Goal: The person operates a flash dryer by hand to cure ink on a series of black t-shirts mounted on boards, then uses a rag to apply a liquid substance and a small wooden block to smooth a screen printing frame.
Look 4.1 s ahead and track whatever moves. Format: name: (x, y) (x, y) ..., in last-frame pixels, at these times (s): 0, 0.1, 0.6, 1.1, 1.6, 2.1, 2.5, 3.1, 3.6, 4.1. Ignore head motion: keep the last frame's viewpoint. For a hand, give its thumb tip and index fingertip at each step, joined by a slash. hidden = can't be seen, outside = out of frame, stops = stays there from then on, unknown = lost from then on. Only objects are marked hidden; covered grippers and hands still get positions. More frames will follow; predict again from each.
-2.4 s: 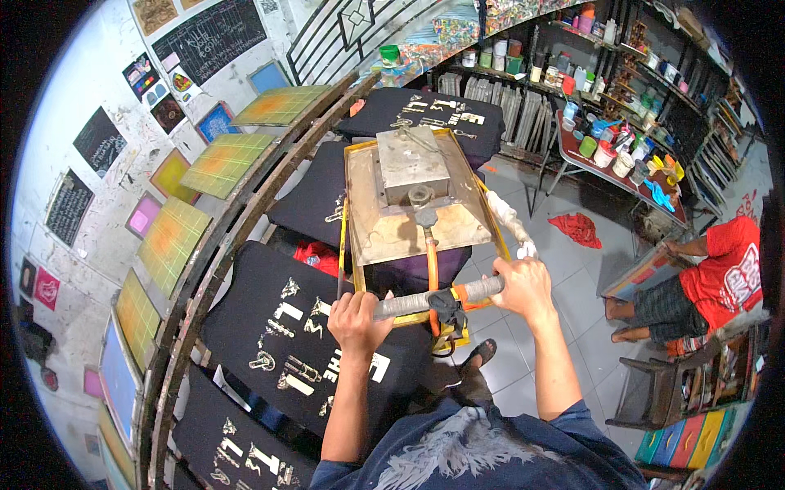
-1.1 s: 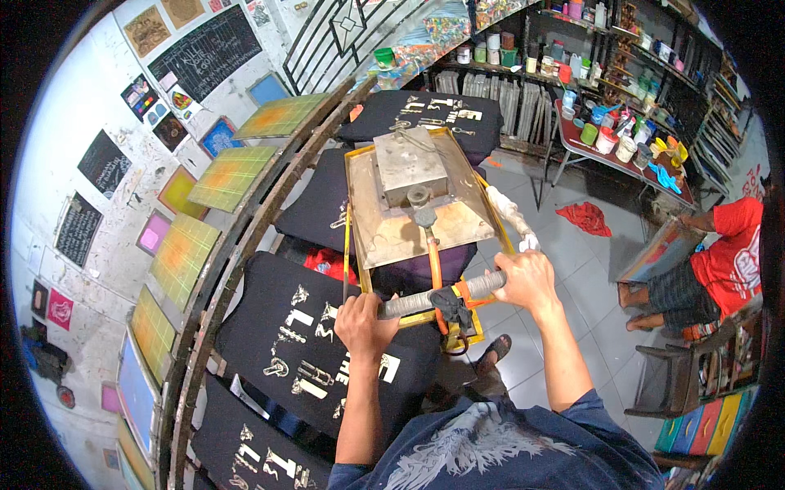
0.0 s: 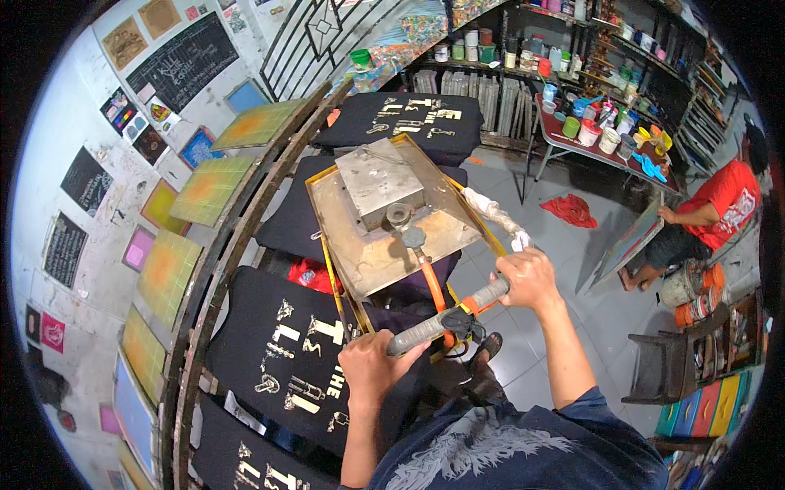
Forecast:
metal flash dryer with yellow frame: (402, 225) (400, 227) (401, 226) (401, 226) (402, 227) (400, 230) (400, 229) (403, 230) (438, 220) (456, 238)
left hand: (426, 343)/(387, 353) (423, 344)/(383, 353) (422, 343)/(383, 353) (421, 343)/(383, 353) (423, 341)/(387, 352) (425, 341)/(389, 351) (424, 341)/(388, 350) (425, 341)/(388, 351) (500, 317)/(465, 332) (421, 332)/(409, 349)
right hand: (498, 282)/(505, 273) (495, 285)/(500, 272) (498, 286)/(500, 274) (499, 283)/(501, 275) (498, 278)/(504, 272) (500, 282)/(504, 273) (498, 286)/(502, 272) (497, 279)/(503, 270) (530, 243)/(533, 231) (524, 293)/(535, 291)

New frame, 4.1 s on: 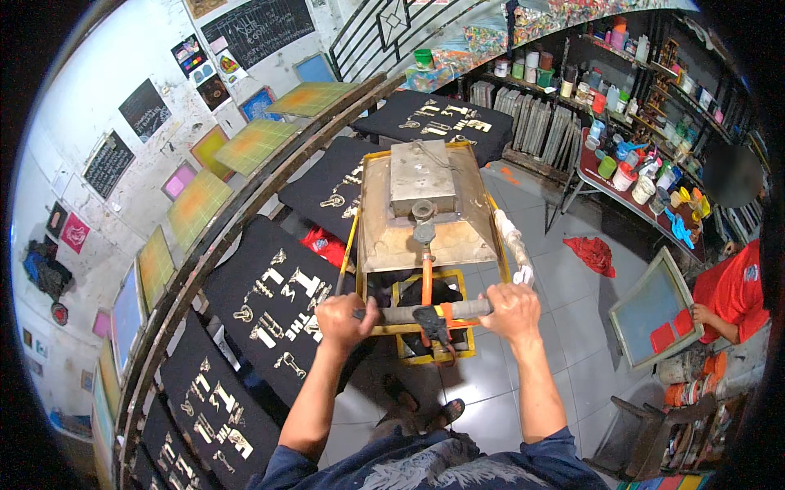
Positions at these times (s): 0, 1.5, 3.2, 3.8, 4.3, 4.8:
metal flash dryer with yellow frame: (426, 227) (394, 240) (395, 240) (400, 239) (388, 294) (319, 345)
left hand: (371, 300)/(358, 311) (323, 293)/(313, 299) (321, 294)/(314, 299) (320, 287)/(312, 299) (327, 376)/(322, 393) (346, 442)/(350, 462)
right hand: (482, 299)/(492, 299) (435, 333)/(445, 343) (433, 335)/(442, 343) (427, 347)/(439, 338) (454, 375)/(460, 369) (423, 348)/(431, 345)

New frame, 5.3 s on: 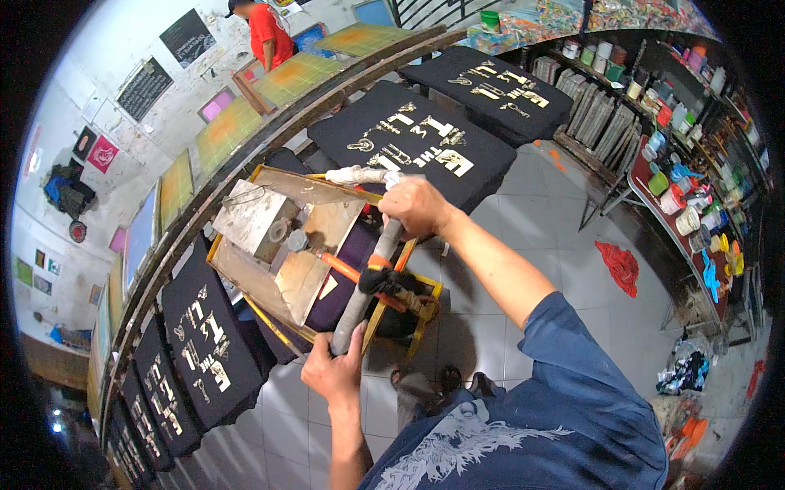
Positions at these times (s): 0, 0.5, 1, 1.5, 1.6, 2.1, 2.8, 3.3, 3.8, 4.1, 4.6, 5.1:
metal flash dryer with yellow frame: (294, 243) (304, 204) (297, 198) (293, 195) (294, 194) (294, 190) stops
left hand: (361, 325)/(336, 343) (390, 269)/(364, 286) (369, 274)/(355, 291) (360, 266)/(354, 283) (357, 266)/(353, 282) (334, 278)/(343, 292) (321, 285)/(335, 299) (321, 284)/(335, 297) (322, 284)/(335, 295) stops
right hand: (392, 223)/(393, 214) (401, 178)/(402, 168) (385, 178)/(396, 173) (380, 171)/(391, 167) (379, 171)/(390, 166) (378, 173)/(386, 167) (379, 177)/(381, 167) (377, 172)/(382, 166) (379, 173)/(381, 167) (379, 173)/(381, 167) (377, 171)/(382, 165) (374, 168)/(383, 164)

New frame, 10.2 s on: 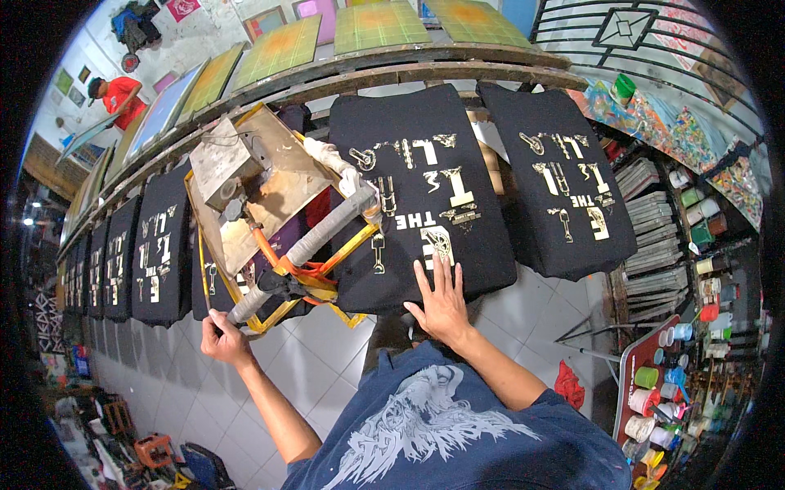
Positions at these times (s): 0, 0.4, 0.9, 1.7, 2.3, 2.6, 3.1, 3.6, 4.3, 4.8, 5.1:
metal flash dryer with yellow frame: (250, 206) (249, 207) (250, 207) (250, 208) (249, 207) (250, 207) (249, 206) (250, 204) (231, 214) (211, 228) (211, 227)
left hand: (210, 308)/(223, 316) (210, 309)/(223, 316) (209, 309)/(221, 316) (211, 306)/(222, 313) (211, 308)/(222, 314) (211, 307)/(223, 313) (211, 307)/(223, 314) (212, 307)/(224, 313) (231, 315)/(240, 329) (219, 347)/(230, 359) (224, 341)/(234, 355)
right hand: (406, 304)/(417, 261) (409, 303)/(422, 261) (527, 243)/(494, 229) (423, 294)/(436, 260) (417, 286)/(433, 254) (415, 276)/(432, 245) (411, 262)/(427, 226) (509, 210)/(458, 190) (302, 237)/(326, 230) (277, 255)/(297, 250) (291, 250)/(305, 245)

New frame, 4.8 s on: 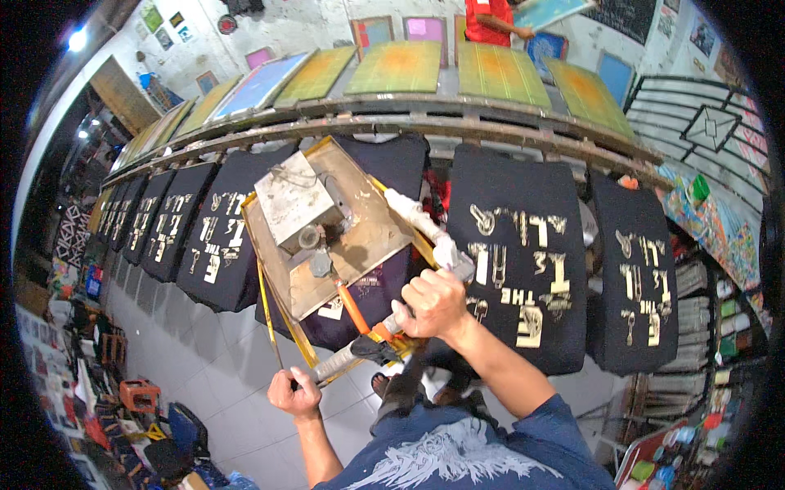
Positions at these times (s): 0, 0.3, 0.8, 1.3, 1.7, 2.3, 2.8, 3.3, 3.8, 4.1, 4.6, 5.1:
left hand: (293, 368)/(299, 380) (302, 364)/(306, 379) (329, 365)/(329, 381) (339, 360)/(336, 370) (376, 374)/(358, 357) (379, 376)/(364, 348) (374, 373)/(359, 346) (374, 372)/(359, 346) (378, 373)/(361, 346) (380, 371)/(363, 344) (359, 345)/(348, 320) (363, 344)/(350, 320)
right hand: (395, 302)/(416, 303) (409, 300)/(425, 300) (420, 289)/(436, 285) (412, 255)/(427, 261) (419, 229)/(434, 234) (430, 219)/(447, 227) (427, 220)/(445, 229) (427, 220)/(442, 228) (425, 222)/(440, 229) (429, 221)/(443, 228) (426, 219)/(440, 229) (443, 212)/(442, 229)

